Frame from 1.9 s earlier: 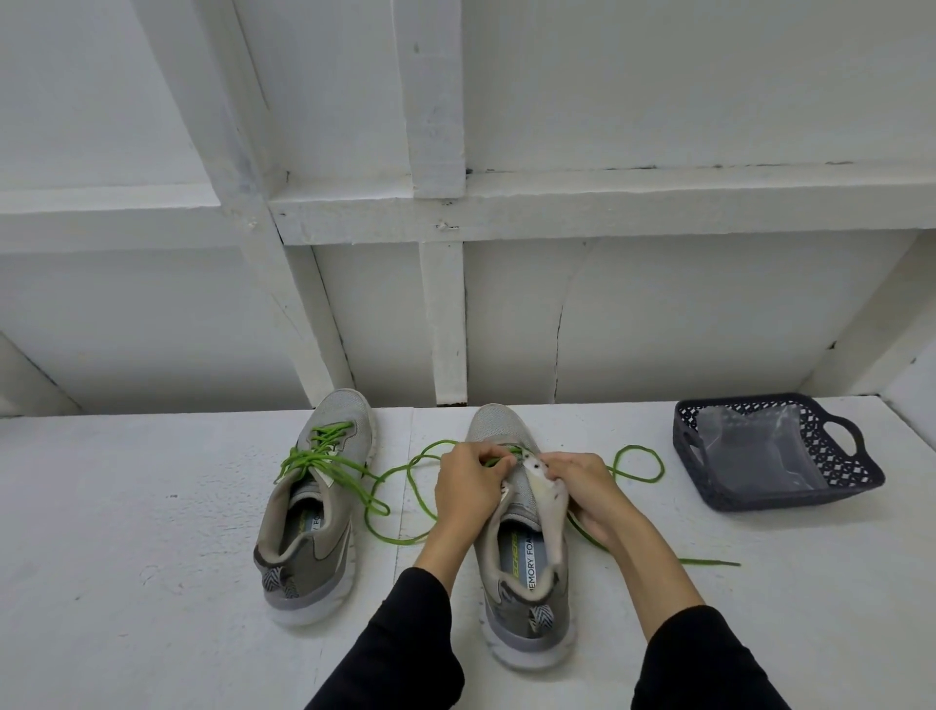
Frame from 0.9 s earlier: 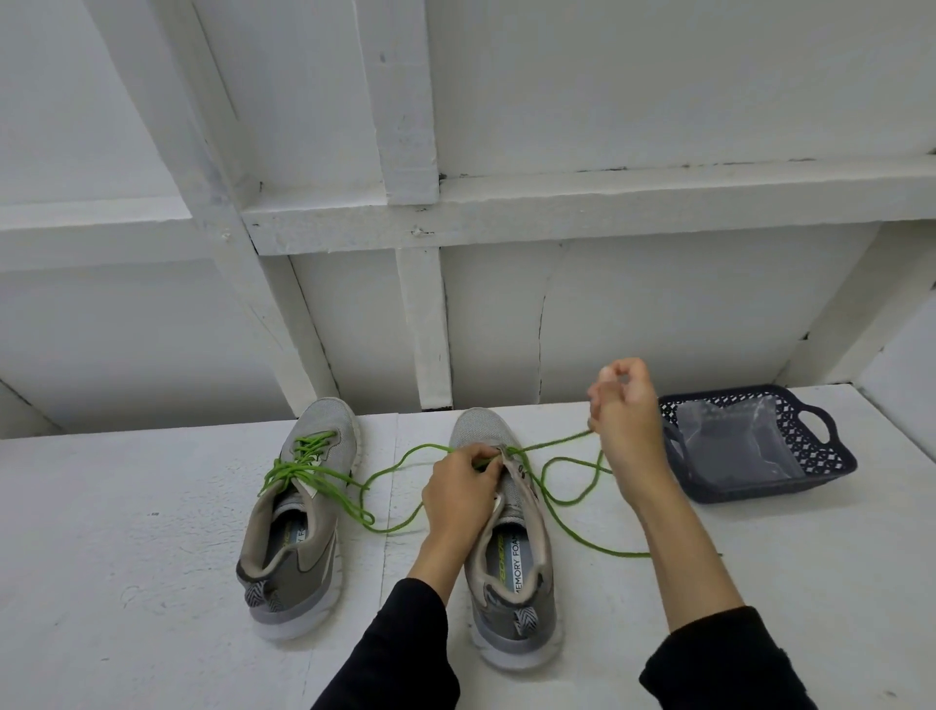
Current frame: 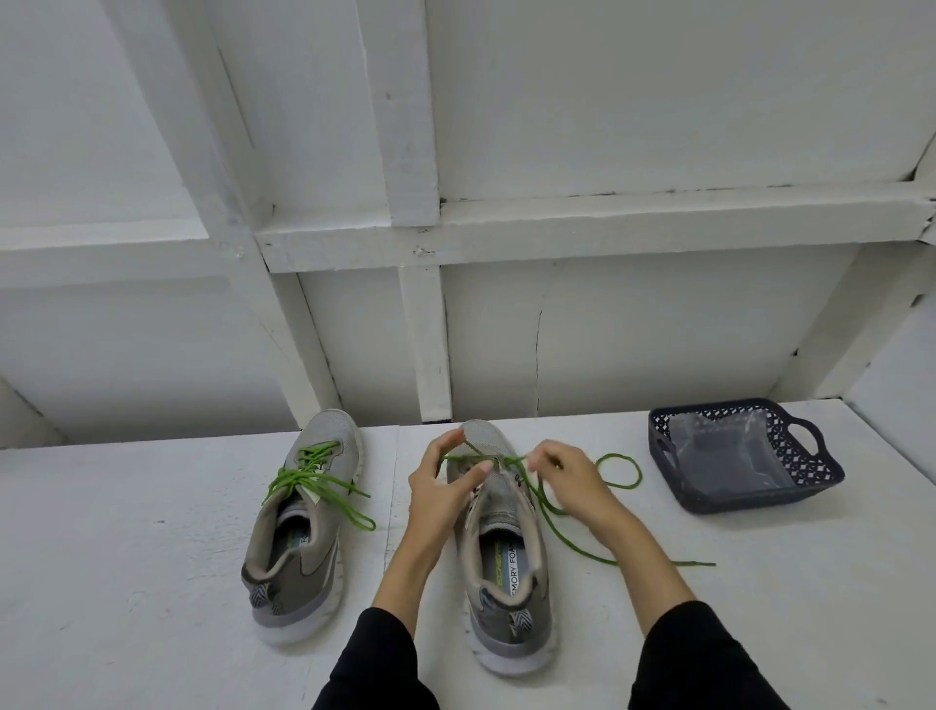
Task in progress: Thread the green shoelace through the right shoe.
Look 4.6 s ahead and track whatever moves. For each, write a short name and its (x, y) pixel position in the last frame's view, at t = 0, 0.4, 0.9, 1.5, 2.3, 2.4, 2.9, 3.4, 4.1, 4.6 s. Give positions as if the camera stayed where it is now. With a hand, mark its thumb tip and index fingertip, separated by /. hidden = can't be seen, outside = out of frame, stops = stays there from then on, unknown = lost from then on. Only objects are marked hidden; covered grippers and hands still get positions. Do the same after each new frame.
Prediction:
green shoelace: (518, 466) (524, 473) (540, 489) (550, 510) (523, 466) (520, 467) (515, 458) (488, 447) (548, 469) (541, 470)
left hand: (492, 463)/(469, 430) (496, 487)/(430, 458) (500, 494)/(478, 455) (499, 480)/(475, 456) (465, 420)/(489, 411) (455, 418)/(489, 415) (457, 458)/(457, 454) (470, 437)/(464, 439) (450, 485)/(464, 480) (449, 462)/(453, 466)
right hand: (532, 454)/(528, 471) (535, 466)/(541, 470) (586, 449)/(577, 473) (598, 546)/(595, 534) (542, 416)/(541, 410) (547, 421)/(548, 415) (565, 432)/(565, 429) (501, 444)/(493, 449) (472, 469)/(467, 474) (476, 467)/(471, 472)

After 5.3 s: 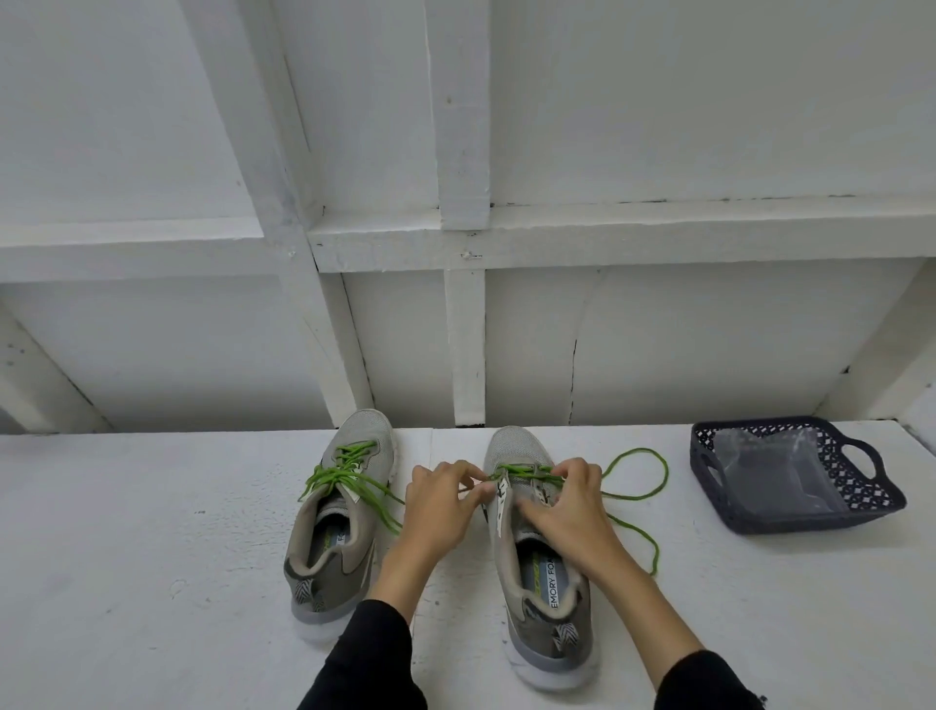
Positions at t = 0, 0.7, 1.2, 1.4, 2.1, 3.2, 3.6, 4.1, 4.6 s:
green shoelace: (538, 473) (548, 470) (533, 469) (540, 471) (518, 470) (502, 450) (530, 466) (515, 454) (520, 460)
left hand: (489, 475)/(487, 481) (488, 457)/(498, 472) (490, 484)/(485, 475) (483, 472)/(488, 481) (400, 443)/(410, 441) (450, 449)/(437, 439) (513, 439)/(533, 424) (424, 401)/(443, 419) (445, 417)/(452, 407)
right hand: (517, 497)/(549, 472) (540, 497)/(546, 498) (528, 475)/(538, 493) (574, 485)/(573, 483) (587, 481)/(578, 486) (538, 432)/(536, 430) (543, 431)/(550, 434) (577, 451)/(564, 449) (577, 453)/(576, 453)

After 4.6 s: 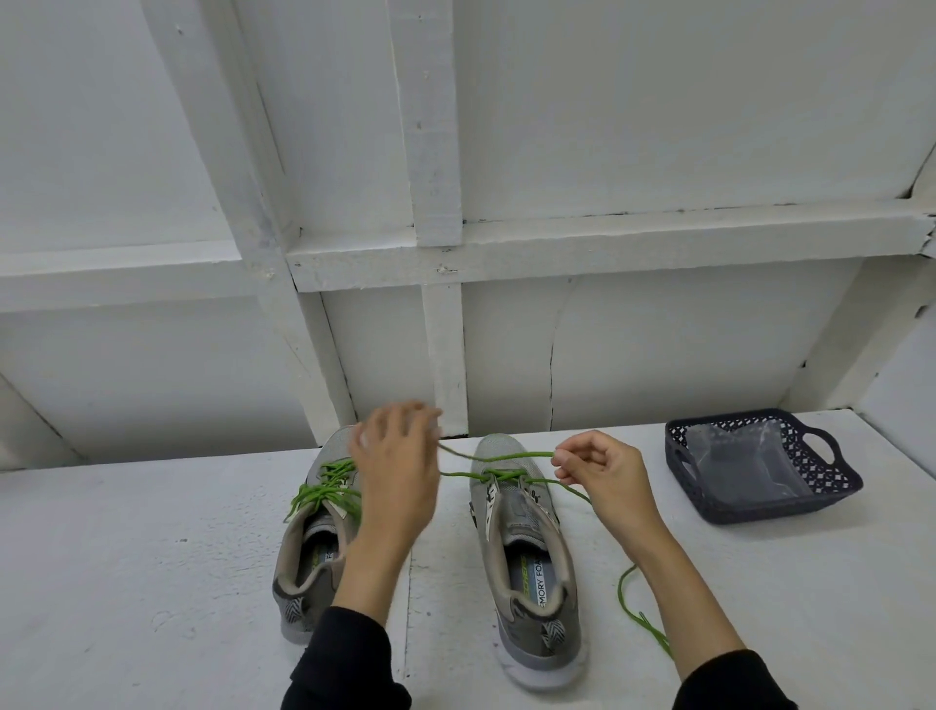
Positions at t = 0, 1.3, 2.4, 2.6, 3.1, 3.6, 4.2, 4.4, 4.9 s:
grey sneaker: (526, 564) (531, 564) (533, 565) (532, 565) (530, 563) (529, 564) (504, 544) stops
green shoelace: (503, 466) (522, 479) (543, 478) (530, 476) (529, 478) (536, 480) (550, 488) (550, 476) (549, 478)
left hand: (429, 428)/(435, 418) (520, 489)/(522, 503) (522, 480)/(527, 489) (518, 478)/(524, 487) (517, 482)/(508, 481) (490, 524)/(495, 517) (467, 513)/(471, 492) (465, 511)/(479, 486) (469, 508)/(477, 480)
right hand: (557, 455)/(556, 455) (554, 506)/(539, 489) (580, 450)/(573, 456) (550, 479)/(551, 492) (553, 489)/(552, 504) (585, 458)/(584, 474) (589, 454)/(581, 470) (565, 502)/(564, 512) (561, 520)/(572, 497)

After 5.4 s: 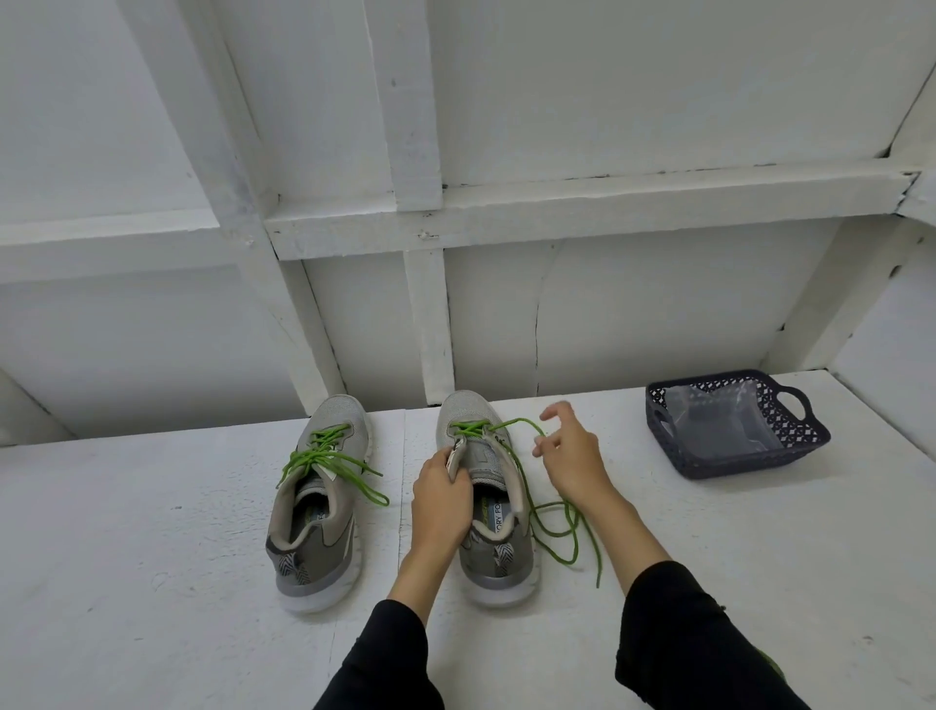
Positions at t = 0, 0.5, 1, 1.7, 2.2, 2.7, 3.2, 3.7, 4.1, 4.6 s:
green shoelace: (526, 426) (520, 461) (498, 432) (504, 430) (504, 433) (507, 436) (519, 458) (544, 444) (545, 446) (474, 439)
left hand: (453, 468)/(462, 453) (477, 416)/(485, 410) (382, 371)/(397, 384) (408, 368)/(406, 399) (395, 404)/(413, 418) (426, 418)/(426, 427) (472, 426)/(464, 432) (433, 460)/(452, 452) (434, 460)/(454, 450) (403, 415)/(410, 415)
right hand: (545, 436)/(539, 424) (504, 406)/(498, 405) (555, 428)/(551, 429) (557, 352)/(557, 372) (544, 399)/(546, 428) (543, 435)/(536, 425) (493, 405)/(491, 413) (457, 436)/(458, 440) (461, 437)/(458, 444) (467, 438)/(466, 432)

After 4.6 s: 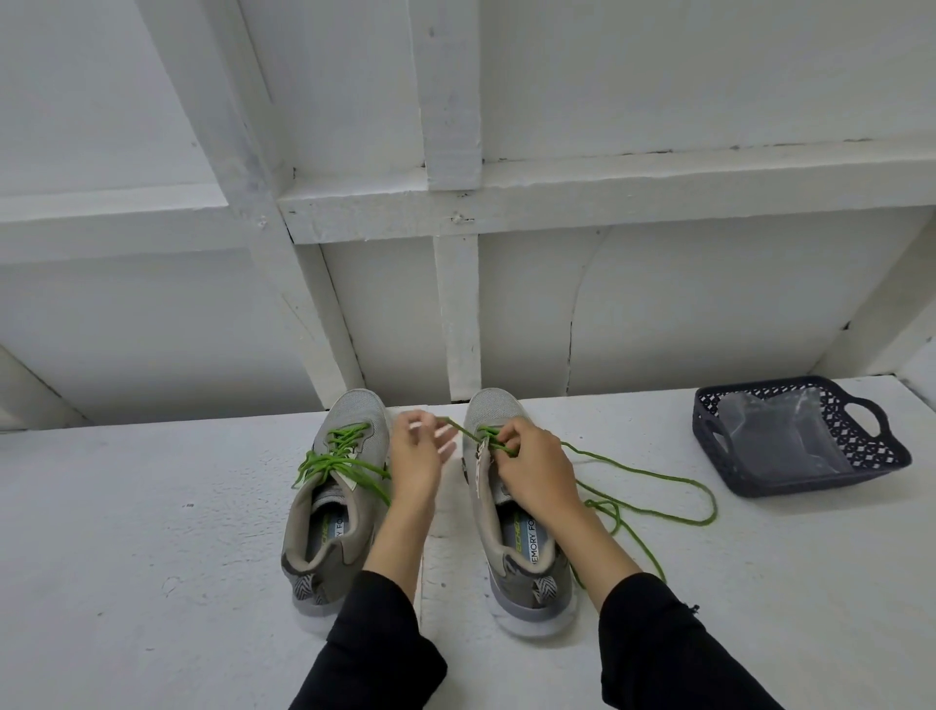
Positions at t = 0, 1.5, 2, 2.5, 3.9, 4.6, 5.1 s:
green shoelace: (506, 447) (503, 437) (468, 454) (493, 438) (507, 443) (421, 470) (513, 442)
left hand: (428, 417)/(436, 419) (432, 399)/(429, 405) (409, 412)/(415, 424) (454, 442)/(463, 451) (498, 433)/(505, 433) (520, 437)/(520, 437) (498, 465)/(502, 441)
right hand: (498, 445)/(496, 437) (542, 437)/(536, 427) (532, 454)/(531, 455) (553, 447)/(550, 456) (548, 456)/(534, 463) (550, 448)/(532, 448) (540, 433)/(535, 441)

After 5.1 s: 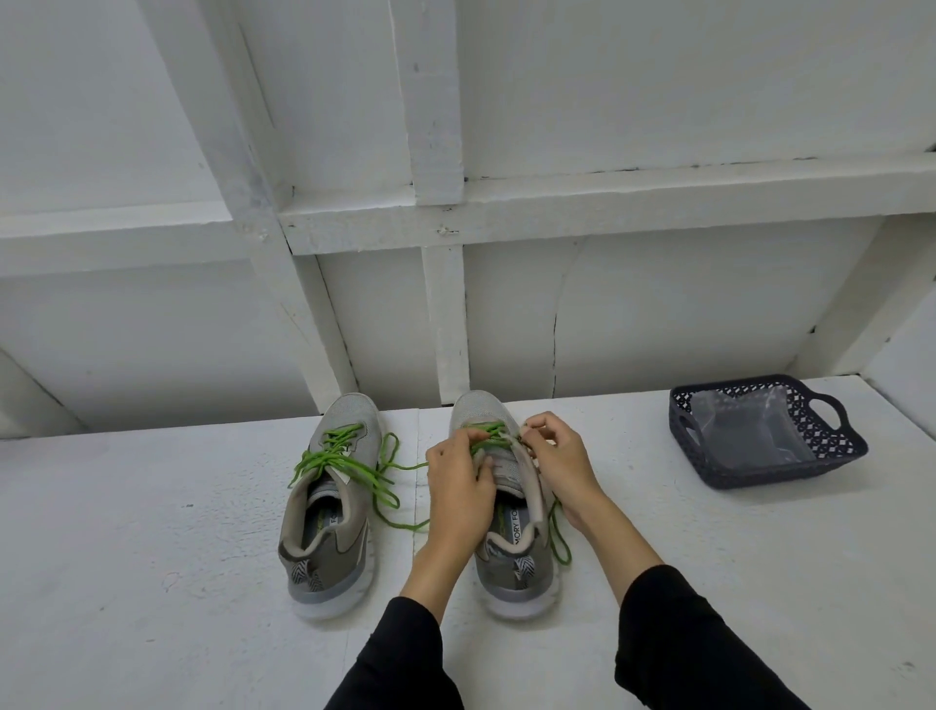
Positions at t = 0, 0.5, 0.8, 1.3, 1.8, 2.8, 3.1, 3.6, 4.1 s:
green shoelace: (497, 438) (513, 442) (532, 441) (547, 428) (552, 465) (558, 495) (557, 477) (547, 425) (544, 423)
left hand: (483, 460)/(487, 437) (469, 468)/(458, 458) (462, 471)/(462, 456) (462, 482)/(467, 434) (488, 436)/(480, 436) (477, 440)/(492, 430) (477, 440)/(492, 430) (485, 414)/(500, 412) (535, 441)/(542, 451)
right hand: (523, 429)/(518, 437) (534, 455)/(539, 476) (629, 364)/(617, 387) (601, 385)/(591, 403) (555, 430)/(546, 449) (568, 515)/(568, 479) (584, 471)/(583, 467) (552, 407)/(565, 412) (549, 403)/(559, 410)

